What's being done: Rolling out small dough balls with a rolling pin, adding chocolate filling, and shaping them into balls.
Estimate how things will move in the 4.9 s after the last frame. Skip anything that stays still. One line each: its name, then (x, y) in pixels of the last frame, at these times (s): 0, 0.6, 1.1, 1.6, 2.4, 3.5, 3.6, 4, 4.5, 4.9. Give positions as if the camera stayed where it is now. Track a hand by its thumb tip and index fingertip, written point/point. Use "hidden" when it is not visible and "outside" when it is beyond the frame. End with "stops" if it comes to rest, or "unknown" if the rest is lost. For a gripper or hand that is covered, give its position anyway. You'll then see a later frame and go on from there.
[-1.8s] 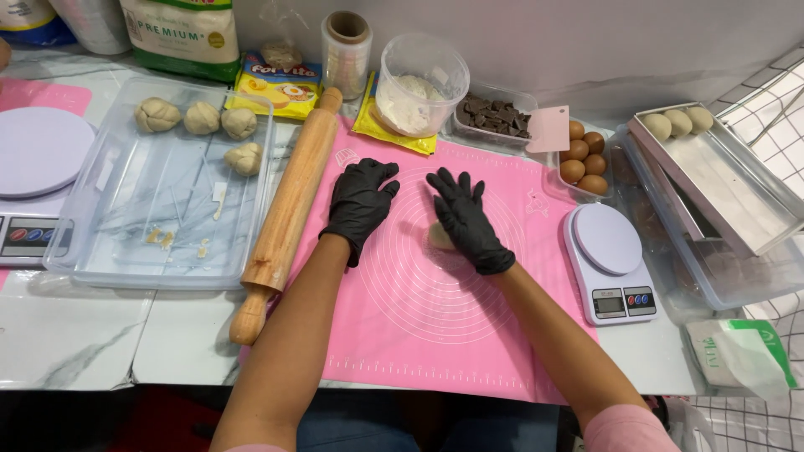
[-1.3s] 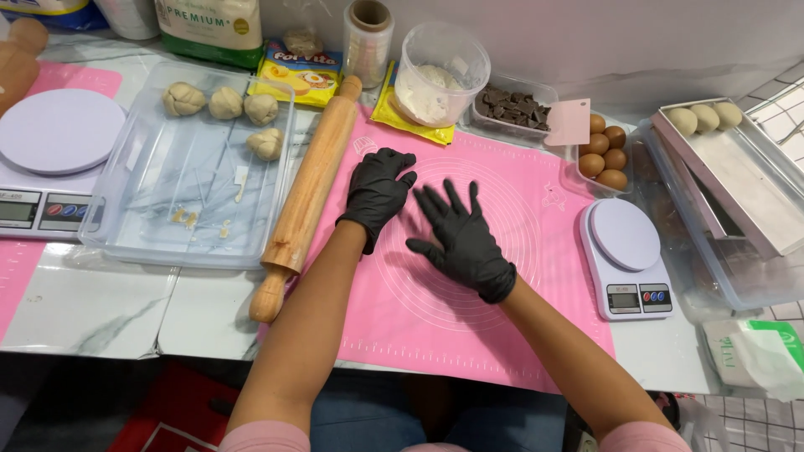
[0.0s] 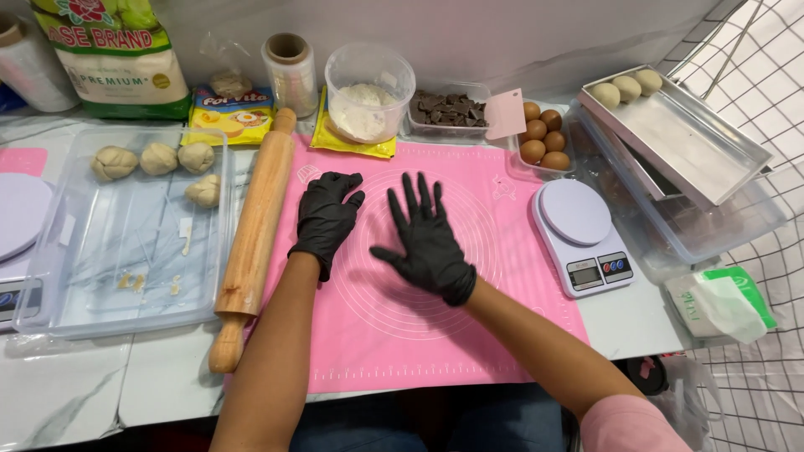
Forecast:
small pale dough ball: hidden (418, 250) (433, 227) hidden hidden hidden hidden (418, 231) (419, 237) (421, 244)
right hand: (370, 254)/(385, 190) (392, 267)/(412, 204) (383, 222)/(399, 168) (350, 284)/(358, 216) (415, 245)/(404, 214) (364, 229)/(367, 178) (344, 268)/(341, 208) (398, 206)/(398, 171) (422, 251)/(402, 223) (418, 273)/(399, 222)

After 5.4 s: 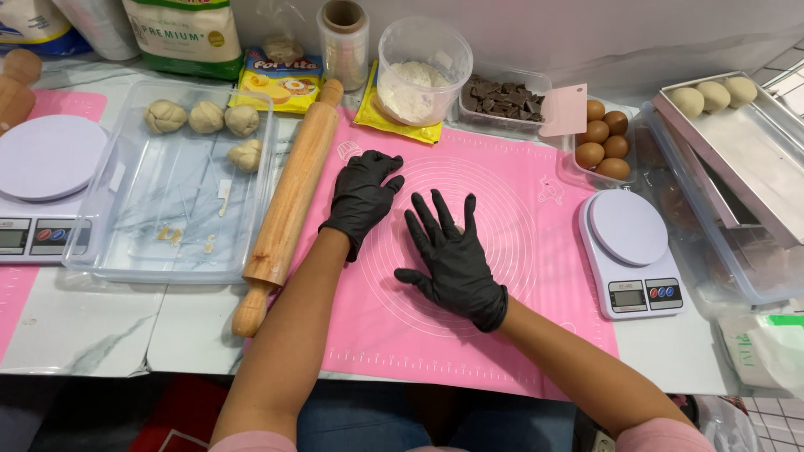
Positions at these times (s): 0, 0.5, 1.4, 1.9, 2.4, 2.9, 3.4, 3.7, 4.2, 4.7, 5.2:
small pale dough ball: hidden hidden (472, 207) (466, 216) (460, 225) (454, 234) (466, 226) (458, 234) stops
right hand: (397, 264)/(406, 204) (391, 247)/(407, 191) (458, 229)/(455, 188) (439, 210)/(441, 209) (433, 229)/(425, 203) (438, 246)/(440, 202) (443, 239)/(451, 216) (454, 218)/(440, 204) (443, 241)/(430, 221) (444, 241)/(426, 220) (448, 241)/(422, 221)

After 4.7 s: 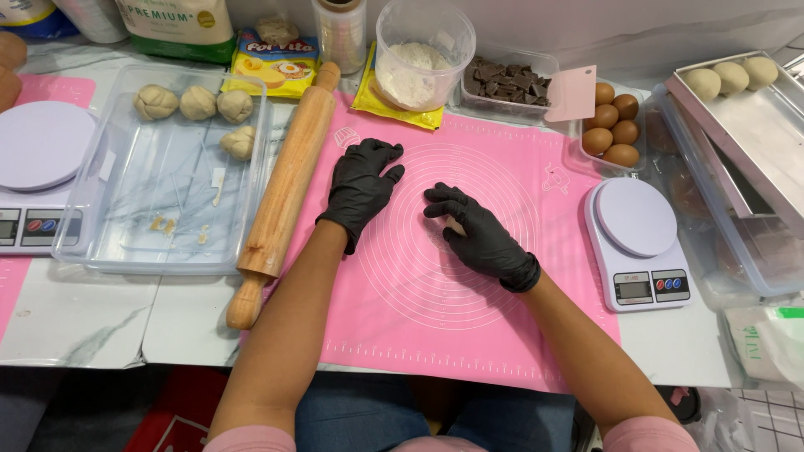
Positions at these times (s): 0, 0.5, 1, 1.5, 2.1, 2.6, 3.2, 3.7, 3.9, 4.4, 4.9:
small pale dough ball: (456, 225) (455, 226) (460, 226) (466, 216) (472, 204) (471, 206) (472, 213) (465, 210) (458, 232) hidden hidden
left hand: (402, 166)/(402, 149) (402, 167)/(402, 150) (401, 167)/(401, 151) (402, 167)/(402, 151) (432, 177)/(428, 142) (495, 223)/(475, 170) (504, 216)/(487, 185) (490, 207)/(484, 177) (440, 165)/(440, 136) (385, 144)/(393, 128) (343, 139)/(353, 115)
right hand: (444, 232)/(425, 211) (448, 231)/(421, 212) (457, 216)/(429, 193) (420, 228)/(404, 196) (474, 199)/(462, 170) (479, 200)/(469, 177) (474, 214)/(469, 189) (476, 213)/(472, 185) (447, 236)/(437, 210) (436, 228)/(426, 191) (423, 199)/(422, 160)

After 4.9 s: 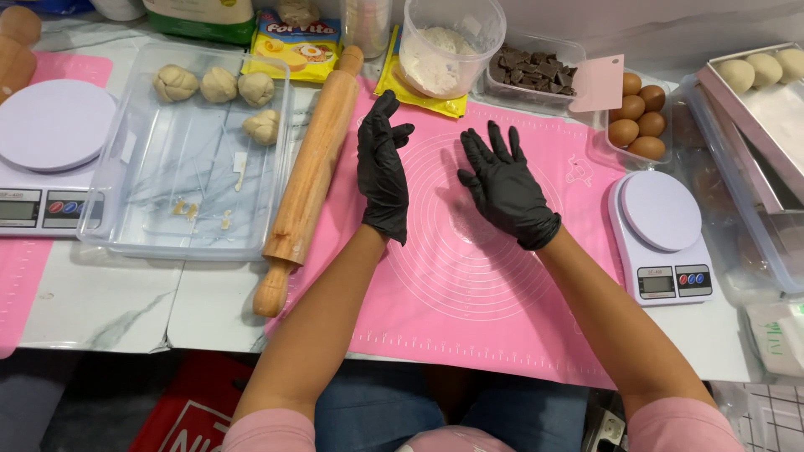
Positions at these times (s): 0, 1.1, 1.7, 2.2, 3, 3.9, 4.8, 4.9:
small pale dough ball: hidden (491, 211) (484, 208) (478, 206) hidden (497, 212) (463, 213) (459, 213)
left hand: (379, 118)/(389, 94) (395, 123)/(416, 105) (397, 122)/(419, 106) (397, 123)/(419, 106) (409, 124)/(428, 111) (420, 125)/(440, 121) (395, 116)/(421, 112) (399, 117)/(426, 114)
right hand: (453, 183)/(453, 143) (483, 252)/(481, 178) (445, 241)/(437, 191) (460, 224)/(458, 167) (475, 225)/(468, 209) (479, 233)/(475, 192) (442, 198)/(439, 160) (446, 221)/(443, 178)

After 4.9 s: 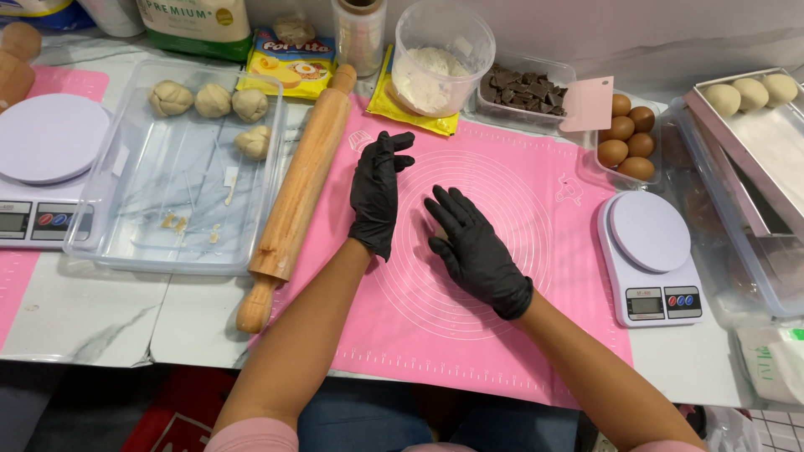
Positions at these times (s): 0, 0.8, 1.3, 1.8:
small pale dough ball: (442, 232) (495, 223) (487, 216) (513, 231)
left hand: (383, 137)/(411, 134) (405, 144)/(422, 145) (412, 148)/(426, 146) (421, 159)/(436, 154)
right hand: (430, 239)/(426, 197) (495, 208)/(482, 195) (511, 193)/(478, 181) (522, 185)/(500, 217)

